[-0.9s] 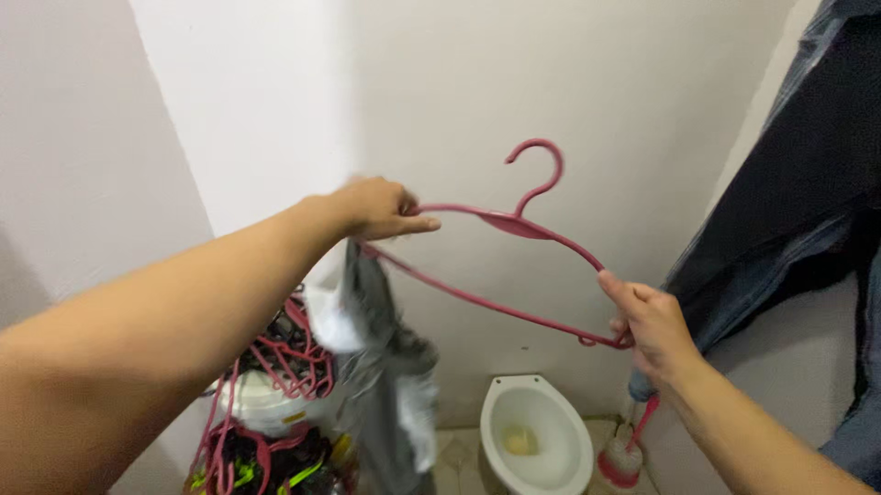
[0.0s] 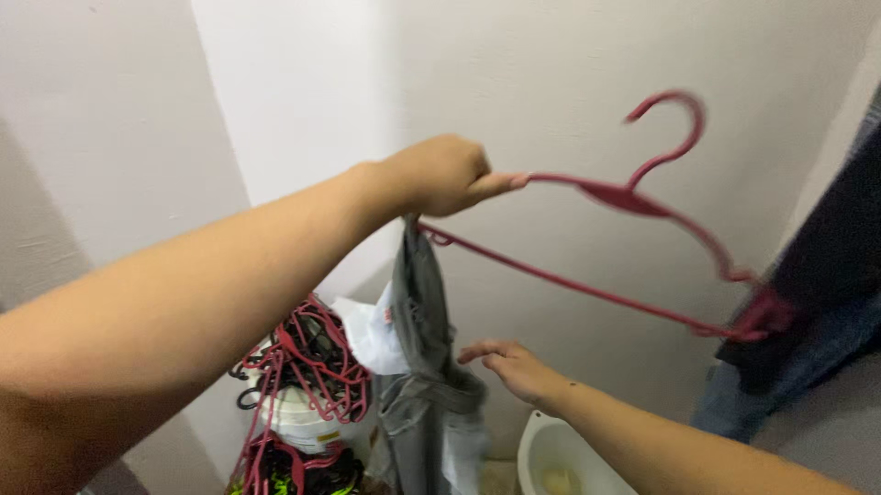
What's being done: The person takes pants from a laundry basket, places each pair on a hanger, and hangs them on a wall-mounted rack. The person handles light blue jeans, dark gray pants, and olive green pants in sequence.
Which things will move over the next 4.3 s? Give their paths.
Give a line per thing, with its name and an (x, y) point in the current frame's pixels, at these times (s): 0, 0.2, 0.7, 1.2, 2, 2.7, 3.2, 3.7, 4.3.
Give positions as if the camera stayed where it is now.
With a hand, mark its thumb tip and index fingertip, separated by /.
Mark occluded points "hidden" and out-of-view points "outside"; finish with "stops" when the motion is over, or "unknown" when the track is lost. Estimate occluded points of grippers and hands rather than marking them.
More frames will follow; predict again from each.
pink plastic hanger: (613, 234) (619, 190) (523, 213) (494, 218) (497, 274) (450, 292) (431, 261) (472, 294) (444, 244)
olive green pants: (420, 385) (436, 386) (474, 409) (516, 409) (561, 441) (536, 455) (500, 449) (517, 459) (483, 439)
left hand: (520, 182)/(457, 200) (513, 150)/(444, 172) (437, 201)/(388, 230) (404, 229)/(373, 261) (458, 271)/(410, 231) (644, 291)/(562, 258) (639, 288)/(576, 261) (650, 275)/(635, 260) (633, 333)/(621, 287)
right hand: (486, 362)/(461, 363) (505, 420)/(487, 406) (607, 360)/(600, 346) (703, 269)/(711, 253) (702, 262)/(694, 256) (643, 260)/(647, 256) (634, 254)/(623, 254) (650, 252)/(654, 260) (592, 164)/(550, 228)

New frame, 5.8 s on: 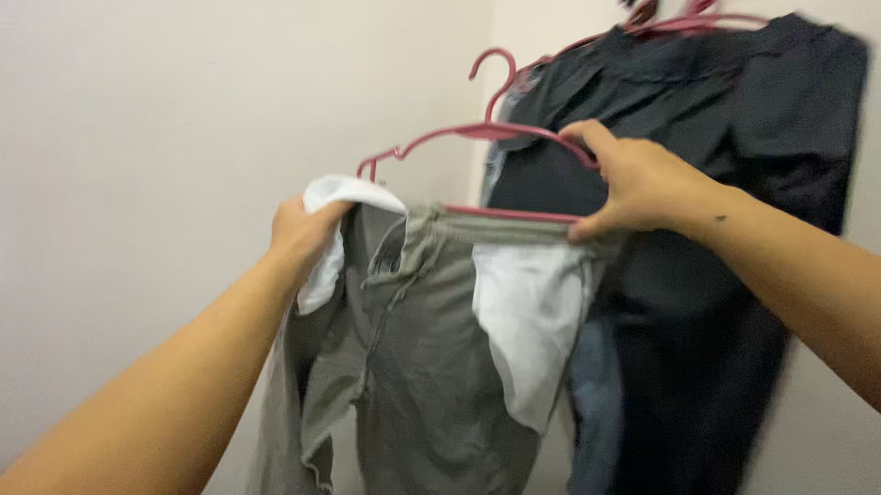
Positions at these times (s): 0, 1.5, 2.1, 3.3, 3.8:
pink plastic hanger: (489, 154) outside (717, 40) hidden hidden
olive green pants: (420, 364) (633, 239) (623, 257) (689, 315) (714, 340)
left hand: (347, 196)/(340, 196) (573, 129)/(561, 141) (527, 148)/(525, 172) (735, 433)/(743, 455) outside
right hand: (579, 237)/(571, 134) (857, 58)/outside (854, 278)/(855, 281) outside outside

